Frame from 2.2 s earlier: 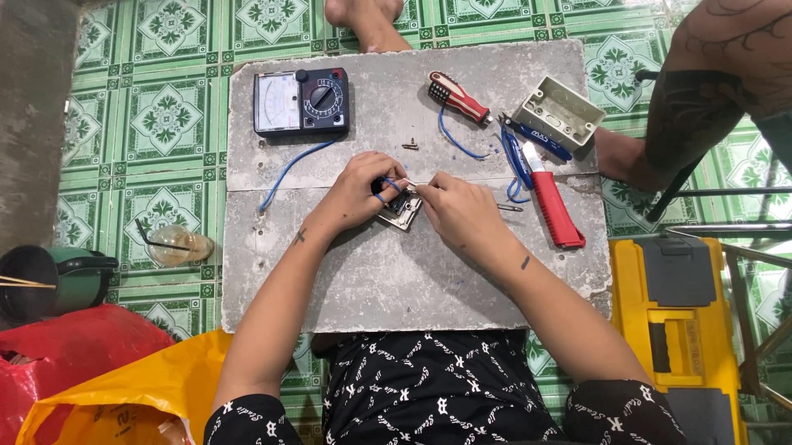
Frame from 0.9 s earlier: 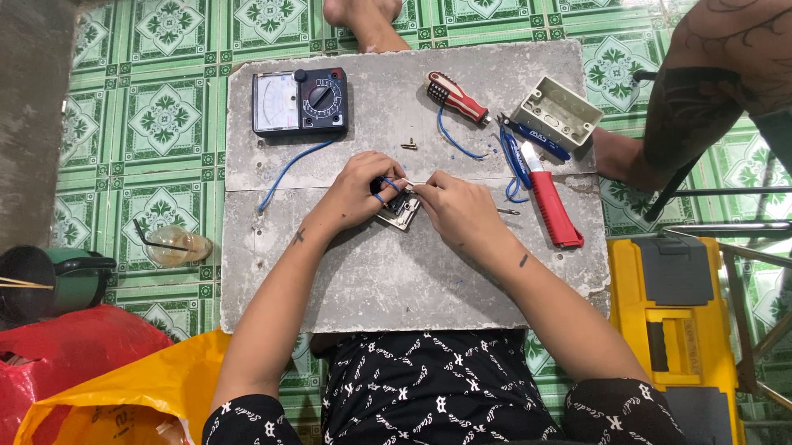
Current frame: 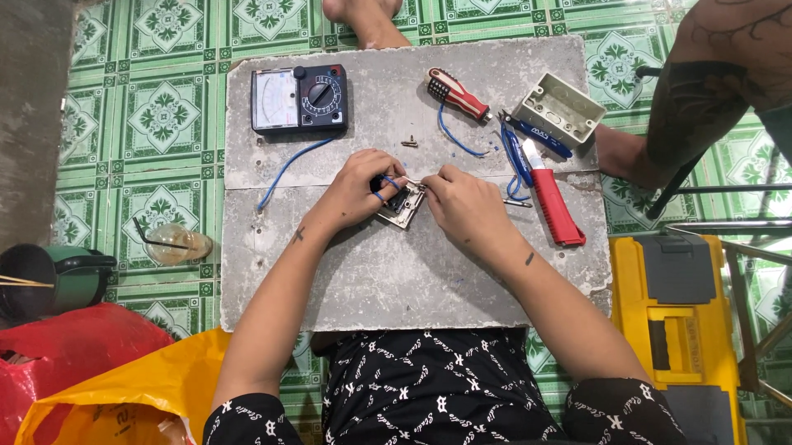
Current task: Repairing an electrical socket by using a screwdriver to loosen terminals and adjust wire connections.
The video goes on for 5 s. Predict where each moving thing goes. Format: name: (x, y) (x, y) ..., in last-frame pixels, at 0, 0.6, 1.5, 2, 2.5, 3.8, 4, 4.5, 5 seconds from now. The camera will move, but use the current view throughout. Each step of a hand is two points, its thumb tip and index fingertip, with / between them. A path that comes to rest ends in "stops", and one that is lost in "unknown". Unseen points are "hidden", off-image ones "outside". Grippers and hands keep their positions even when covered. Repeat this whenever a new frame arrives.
white electrical socket plate: (397, 204) (394, 205) (394, 204) (394, 205) (394, 204) (373, 204) (368, 197) (344, 164) (347, 165)
thin metal screwdriver shaft: (473, 194) (455, 194) (454, 190) (457, 191) (457, 192) (472, 190) (471, 190) (471, 193) (408, 250)
black socket terminal cover: (396, 199) (394, 200) (393, 199) (392, 200) (393, 199) (378, 195) hidden hidden hidden
left hand: (403, 182)/(382, 189) (402, 185)/(380, 189) (402, 184)/(380, 190) (402, 183)/(381, 189) (402, 184)/(380, 190) (377, 180)/(372, 198) (377, 170)/(374, 189) (334, 144)/(364, 141) (337, 138)/(347, 153)
right hand: (431, 192)/(429, 185) (415, 199)/(414, 187) (420, 202)/(417, 193) (418, 202)/(420, 191) (422, 201)/(420, 190) (433, 192)/(426, 181) (434, 193)/(427, 182) (431, 198)/(425, 187) (381, 264)/(363, 261)

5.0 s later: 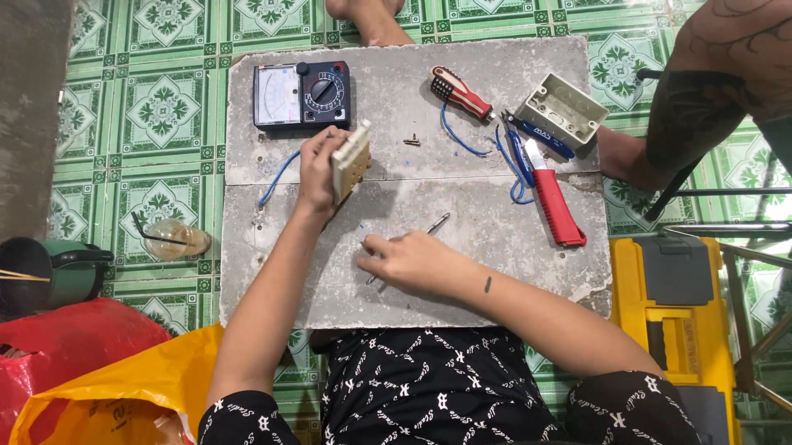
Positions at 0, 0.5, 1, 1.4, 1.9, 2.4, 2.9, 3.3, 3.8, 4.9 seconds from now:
white electrical socket plate: (350, 162) (362, 167) (366, 173) (373, 178) (385, 185) (398, 188) (405, 206) (404, 206) (404, 207) (406, 225)
thin metal screwdriver shaft: (410, 248) (424, 226) (414, 227) (466, 183) (464, 187) (446, 178) (425, 192) (425, 194) (423, 190) (416, 211)
black socket terminal cover: hidden (355, 162) (363, 166) (374, 173) (386, 180) (396, 183) (398, 195) (398, 197) (399, 194) (396, 215)
left hand: (341, 135)/(350, 150) (354, 142)/(357, 162) (360, 147)/(365, 162) (370, 149)/(364, 166) (385, 165)/(377, 173) (399, 182)/(391, 177) (411, 197)/(404, 190) (414, 200)/(406, 191) (413, 203)/(416, 181) (412, 233)/(417, 211)
right hand: (382, 262)/(364, 258) (394, 231)/(376, 219) (383, 233)/(377, 234) (432, 182)/(424, 176) (432, 193)/(427, 173) (435, 172)/(427, 171) (412, 197)/(408, 194) (410, 196)/(408, 194) (410, 196)/(407, 183) (412, 217)/(410, 216)

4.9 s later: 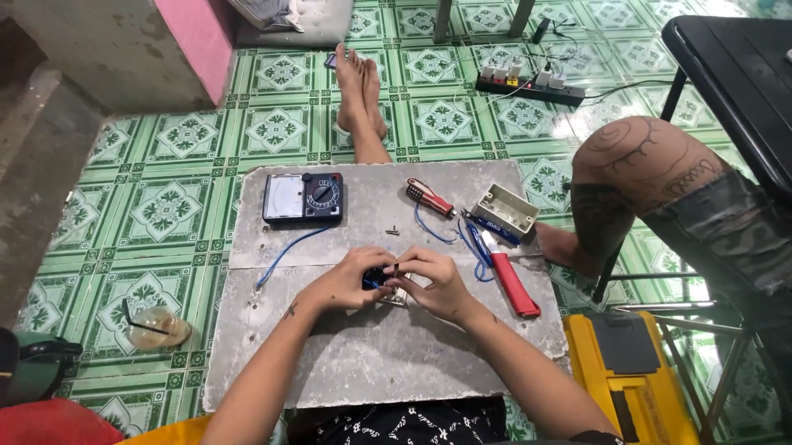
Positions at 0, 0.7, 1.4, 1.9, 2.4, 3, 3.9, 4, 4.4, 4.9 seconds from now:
thin metal screwdriver shaft: (394, 271) (393, 261) (395, 260) (394, 262) (397, 266) (397, 264) (400, 265) (399, 266) (408, 255) (404, 253)
left hand: (390, 292)/(394, 273) (403, 281)/(388, 276) (405, 278)/(392, 279) (405, 279)/(390, 282) (403, 282)/(391, 284) (402, 282)/(401, 282) (407, 276)/(399, 276) (407, 278)/(399, 275) (397, 286)/(404, 267) (398, 281)/(403, 263)
right hand: (391, 276)/(389, 275) (393, 272)/(388, 265) (399, 267)/(386, 261) (397, 267)/(389, 265) (393, 273)/(393, 272) (394, 272)/(395, 272) (393, 270)/(390, 269) (395, 269)/(392, 268) (400, 261)/(397, 260) (400, 256)/(399, 256)

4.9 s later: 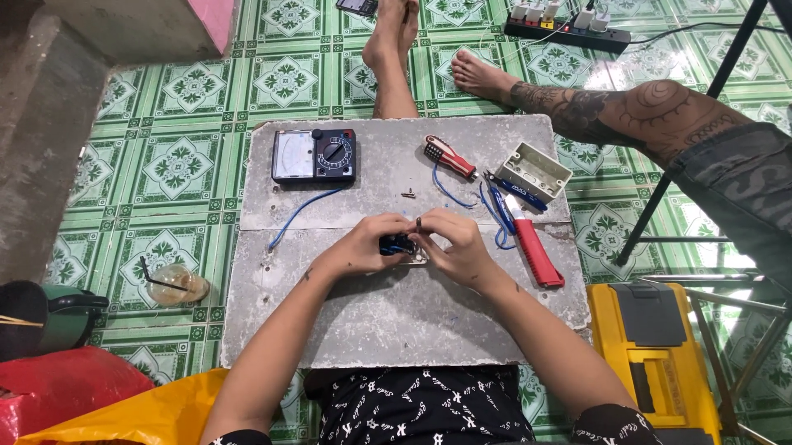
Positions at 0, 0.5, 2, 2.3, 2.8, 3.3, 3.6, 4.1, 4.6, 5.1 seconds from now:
white electrical socket plate: (402, 248) (401, 246) (390, 239) (381, 240) (382, 241) (383, 238) (383, 237) (383, 239) (382, 243) (375, 242)
thin metal screwdriver shaft: (417, 226) (427, 223) (432, 224) (432, 220) (429, 224) (428, 228) (429, 229) (428, 231) (431, 228) (435, 219)
black socket terminal cover: (398, 244) (400, 237) (420, 228) (420, 228) (417, 231) (414, 233) (413, 235) (412, 237) (414, 233) (427, 228)
left hand: (408, 258)/(414, 239) (410, 252)/(414, 225) (391, 252)/(415, 211) (379, 249)/(399, 231) (384, 251)/(377, 247) (385, 245)/(380, 240) (383, 242)/(387, 224) (387, 246)/(387, 229) (392, 243)/(396, 227) (410, 242)/(414, 231)
right hand: (413, 229)/(411, 230) (423, 221)/(418, 220) (428, 239)/(427, 228) (428, 233)/(429, 224) (428, 235)/(426, 226) (425, 238)/(423, 229) (424, 239)/(423, 229) (424, 240)/(422, 231) (425, 237)/(424, 227) (436, 230)/(435, 220)

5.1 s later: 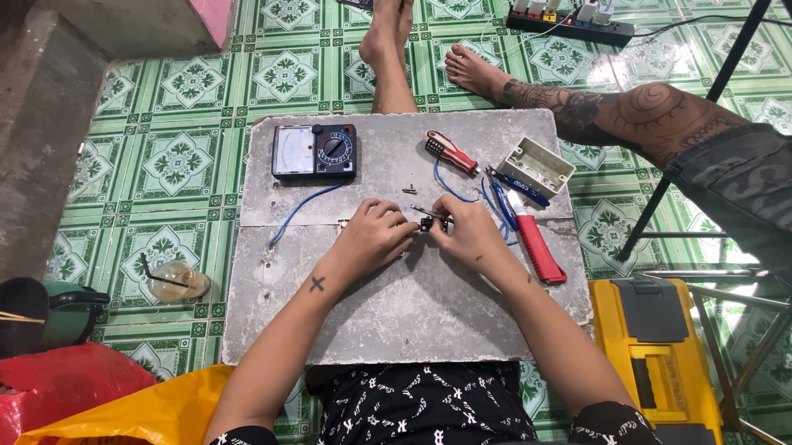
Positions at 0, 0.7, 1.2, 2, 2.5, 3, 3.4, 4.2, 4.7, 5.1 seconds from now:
thin metal screwdriver shaft: (436, 215) (435, 216) (438, 217) (444, 205) (449, 220) (459, 226) (457, 230) (457, 230) (457, 229) (453, 220)
black socket terminal cover: (427, 224) (438, 295) (434, 303) (426, 230) (416, 220) (413, 225) (415, 222) (419, 219) stops
left hand: (410, 238)/(414, 227) (405, 231)/(406, 228) (446, 318)/(447, 299) (423, 234)/(429, 219) (412, 222)/(420, 206) (405, 222)/(416, 217) (409, 221)/(409, 215) (408, 216)/(411, 212) (409, 217)/(413, 212) (408, 220)/(414, 219)
right hand: (436, 226)/(436, 216) (437, 228)/(436, 216) (437, 224)/(434, 214) (435, 213)/(427, 210) (431, 223)/(425, 214) (431, 219)/(426, 211) (429, 219)/(421, 208) (431, 219)/(415, 205) (431, 218)/(414, 204) (438, 225)/(419, 210)

